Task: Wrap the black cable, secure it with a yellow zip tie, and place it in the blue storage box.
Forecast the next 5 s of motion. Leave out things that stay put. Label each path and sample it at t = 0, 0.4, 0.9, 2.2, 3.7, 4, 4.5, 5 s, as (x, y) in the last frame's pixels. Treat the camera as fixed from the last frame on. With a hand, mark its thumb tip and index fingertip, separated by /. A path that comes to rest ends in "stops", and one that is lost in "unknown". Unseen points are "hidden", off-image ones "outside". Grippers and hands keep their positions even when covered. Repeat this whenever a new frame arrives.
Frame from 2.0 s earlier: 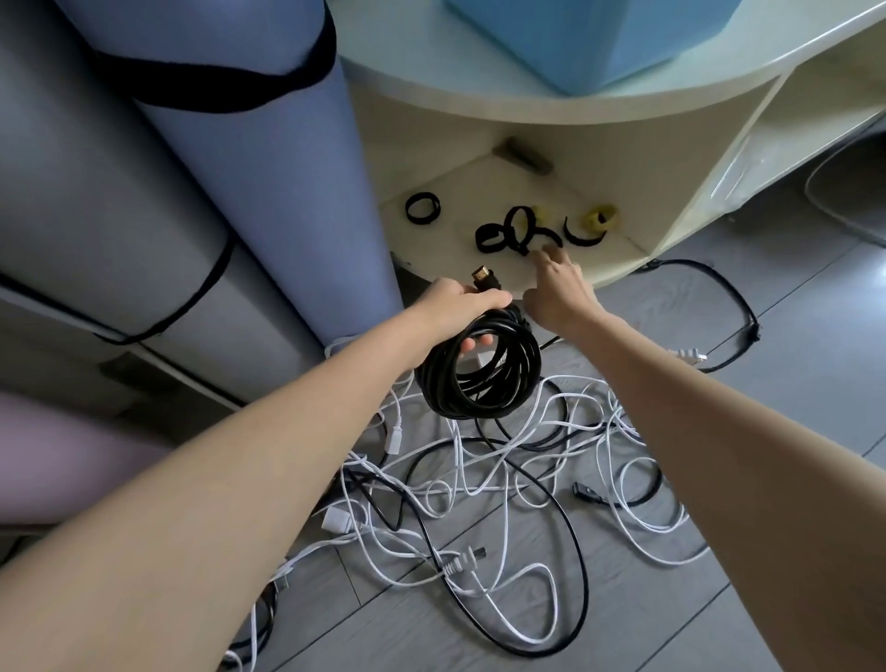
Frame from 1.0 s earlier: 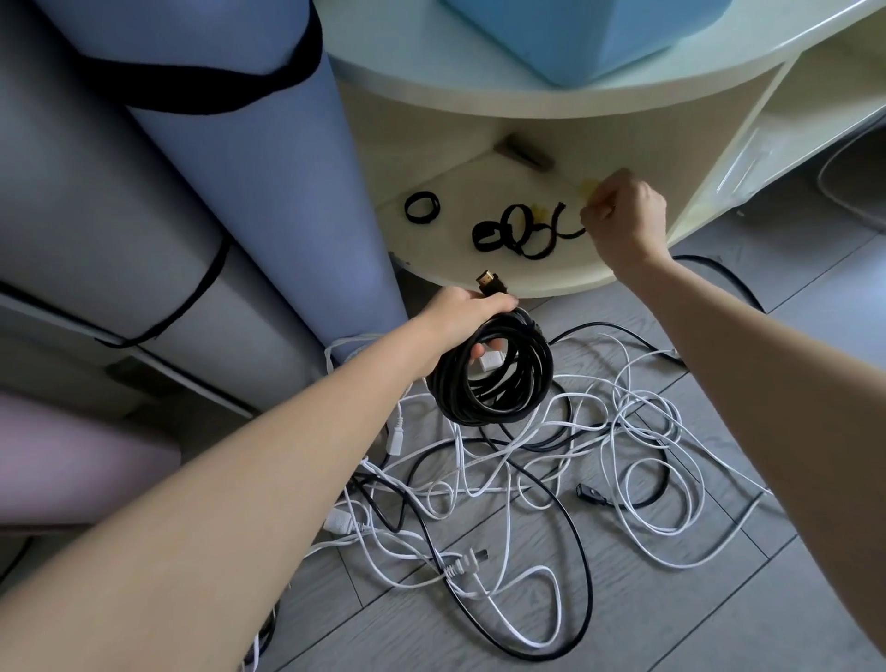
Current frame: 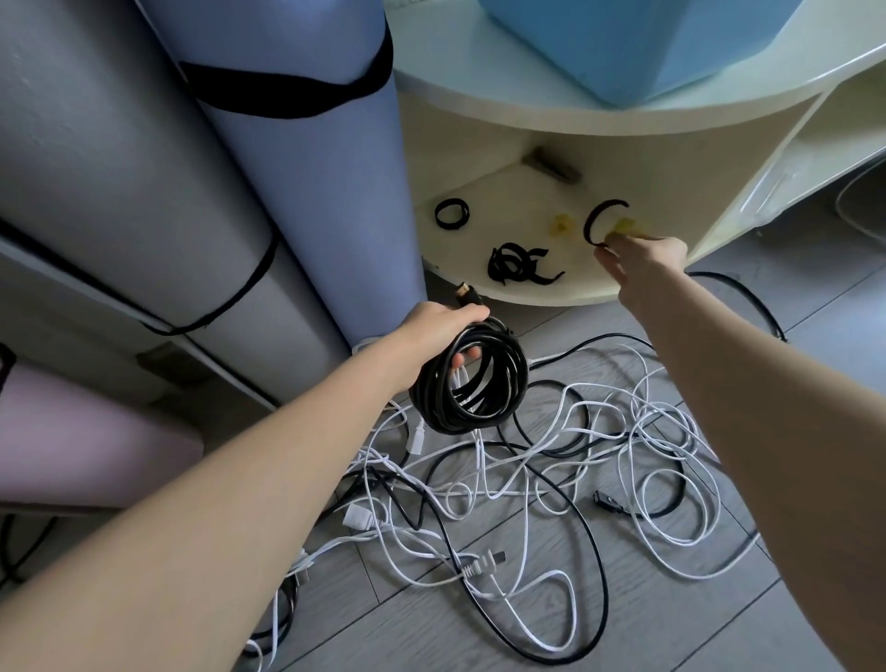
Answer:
coiled black cable: (469, 377) (487, 379) (351, 364) hidden hidden hidden outside hidden
yellow cable tie: (624, 229) (635, 219) (398, 264) hidden hidden hidden hidden hidden
left hand: (488, 311)/(484, 335) (505, 310)/(501, 336) (361, 206)/(362, 276) unknown
right hand: (605, 241)/(618, 234) (620, 235)/(593, 248) (425, 186)/(407, 284) unknown

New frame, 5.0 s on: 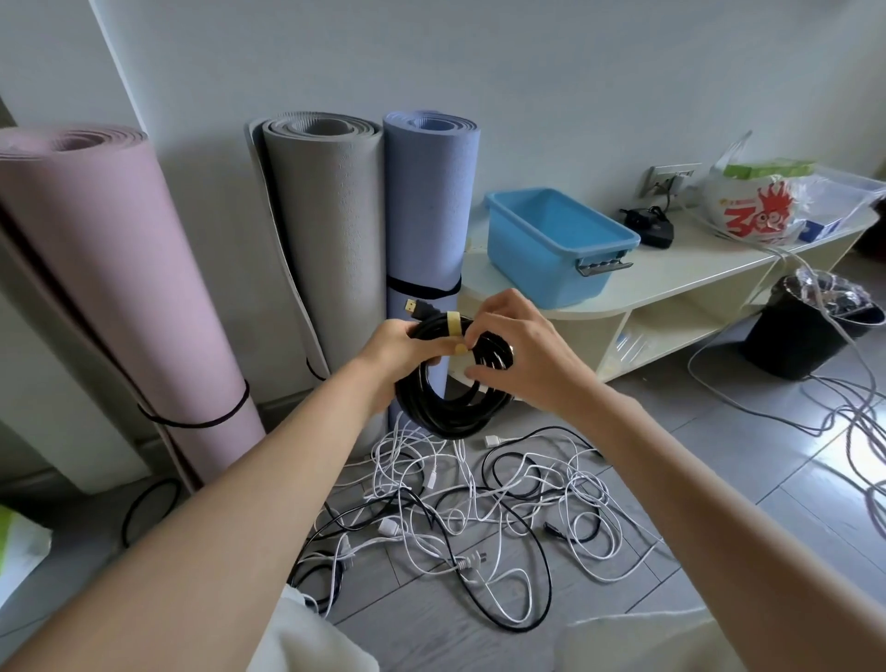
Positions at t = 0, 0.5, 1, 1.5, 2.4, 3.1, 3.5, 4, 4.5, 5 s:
coiled black cable: (453, 381) (453, 388) (456, 387) (452, 398) (455, 403) (460, 403) (464, 415) (468, 416) (464, 413) (491, 348)
yellow cable tie: (455, 328) (458, 325) (462, 329) (453, 338) (455, 353) (465, 361) (483, 367) (495, 377) (478, 376) (498, 307)
left hand: (466, 350)/(456, 344) (465, 354)/(462, 348) (467, 345)/(442, 325) (468, 349)/(459, 351) (461, 362)/(471, 357) (470, 364)/(462, 350) (484, 382)/(485, 351) (502, 376)/(500, 345) (491, 362)/(489, 341) (509, 288)/(502, 286)
right hand: (467, 372)/(467, 351) (461, 350)/(470, 360) (471, 358)/(474, 368) (455, 341)/(469, 348) (452, 358)/(468, 356) (459, 359)/(472, 357) (479, 369)/(495, 360) (492, 366)/(496, 362) (473, 344)/(477, 355) (522, 321)/(514, 313)

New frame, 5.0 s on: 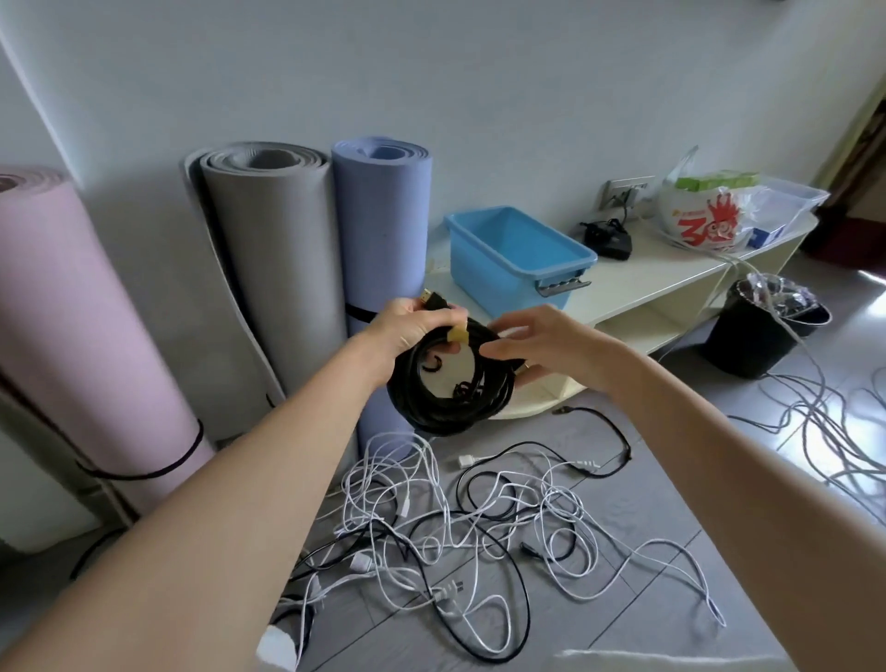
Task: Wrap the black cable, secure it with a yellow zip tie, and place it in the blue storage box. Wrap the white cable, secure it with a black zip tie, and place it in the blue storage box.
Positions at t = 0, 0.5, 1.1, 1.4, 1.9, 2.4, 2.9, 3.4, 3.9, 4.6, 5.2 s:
coiled black cable: (453, 377) (551, 207) hidden hidden hidden hidden hidden hidden hidden hidden hidden
yellow cable tie: (458, 335) (580, 195) hidden hidden hidden hidden hidden hidden hidden hidden hidden
white power cable: (446, 590) (446, 590) (446, 590) (446, 590) (443, 558) (421, 454) (436, 384) (365, 514) (450, 391) (434, 461) (422, 412)
left hand: (468, 315)/(461, 314) (466, 255)/(465, 249) (486, 310)/(488, 296) (446, 420)/(454, 418) (404, 517)/(423, 523) (424, 466)/(428, 468) (423, 355)/(422, 399) (433, 379)/(407, 413) (421, 374)/(413, 415) (455, 341)/(445, 377) (396, 359)/(389, 362)
right hand: (482, 349)/(474, 341) (565, 207)/(578, 218) (554, 229)/(530, 238) (482, 388)/(468, 400) (442, 579)/(441, 565) (422, 441)/(421, 447) (548, 263)/(542, 268) (440, 388)/(424, 388) (585, 272)/(577, 271) (467, 327)/(470, 351) (521, 282)/(511, 303)

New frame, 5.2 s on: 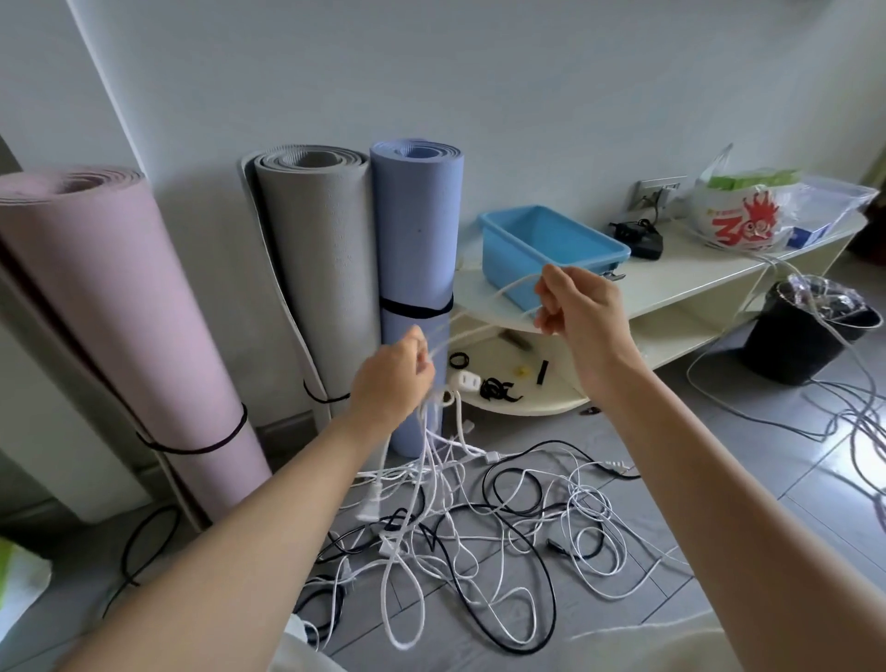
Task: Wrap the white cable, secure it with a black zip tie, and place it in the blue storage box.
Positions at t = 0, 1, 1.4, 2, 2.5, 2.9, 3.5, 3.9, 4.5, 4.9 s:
white power cable: (457, 367) (484, 370) (462, 361) (407, 360) (377, 341) (394, 396) (397, 393) (413, 392) (395, 360) (387, 368)
left hand: (424, 350)/(418, 352) (432, 404)/(445, 386) (484, 304)/(482, 314) (419, 305)/(437, 351) (356, 262)/(351, 243) (444, 333)/(463, 378) (462, 338)/(474, 383) (446, 328)/(454, 361) (409, 285)/(413, 300) (411, 316)/(410, 331)
right hand: (546, 272)/(536, 292) (530, 265)/(516, 287) (483, 300)/(477, 323) (475, 339)/(483, 369) (460, 385)/(457, 408) (439, 370)/(462, 378) (450, 348)/(445, 349) (451, 333)/(461, 351) (427, 384)/(434, 421) (485, 324)/(514, 359)

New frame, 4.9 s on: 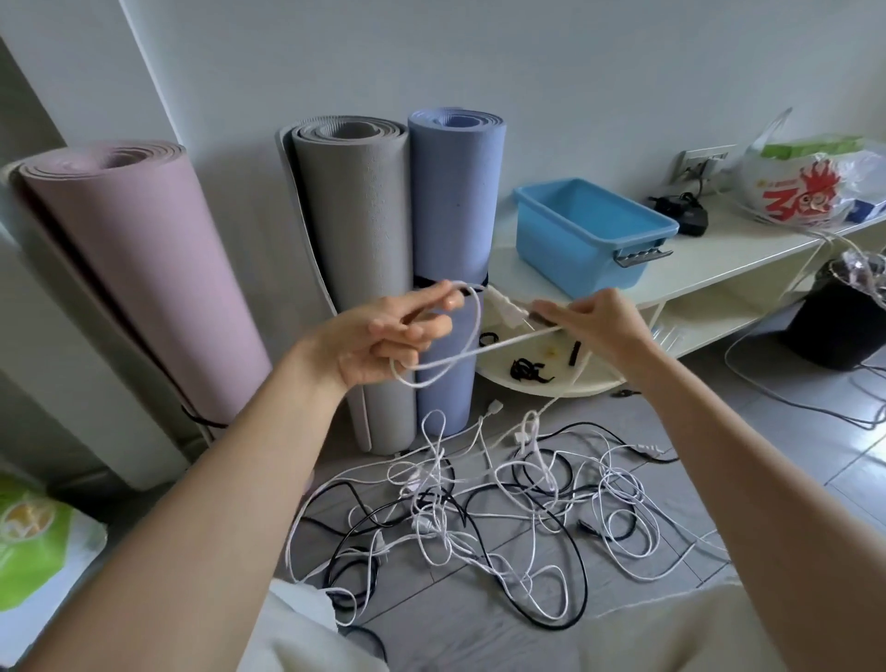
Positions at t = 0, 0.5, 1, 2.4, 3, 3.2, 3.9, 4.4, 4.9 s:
white power cable: (450, 346) (442, 353) (467, 370) (417, 395) (412, 317) (441, 294) (428, 375) (449, 299) (379, 314)
left hand: (462, 294)/(460, 309) (451, 277)/(458, 291) (499, 321)/(528, 346) (448, 366)/(449, 373) (390, 275)/(407, 271) (427, 236)/(441, 229) (458, 338)/(458, 347) (428, 237)/(445, 239) (360, 263)/(376, 256)
right hand: (529, 304)/(558, 340) (496, 337)/(510, 357) (499, 290)/(486, 306) (516, 325)/(536, 335) (479, 353)/(499, 379) (454, 380)/(481, 414) (532, 304)/(559, 324) (484, 400)/(488, 397) (500, 373)/(497, 370)

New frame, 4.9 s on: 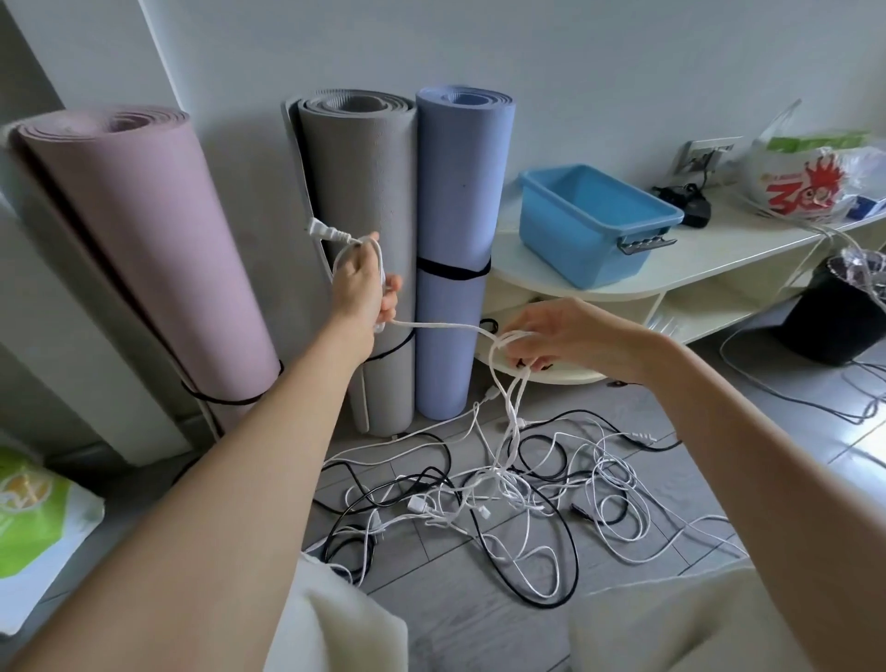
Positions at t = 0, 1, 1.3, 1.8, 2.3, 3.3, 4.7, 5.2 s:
white power cable: (382, 291) (389, 297) (464, 283) (419, 380) (388, 324) (404, 378) (415, 302) (395, 289)
left hand: (364, 239)/(381, 232) (370, 247)/(381, 234) (468, 225)/(495, 214) (455, 352)/(487, 385) (391, 282)/(393, 288) (441, 338)/(432, 355) (395, 248)/(410, 235) (372, 239)/(392, 231)
right hand: (503, 352)/(500, 350) (503, 403)/(505, 374) (444, 351)/(446, 384) (507, 340)/(551, 334) (477, 296)/(445, 297) (513, 322)/(536, 332) (487, 311)/(489, 326) (543, 272)/(522, 295)

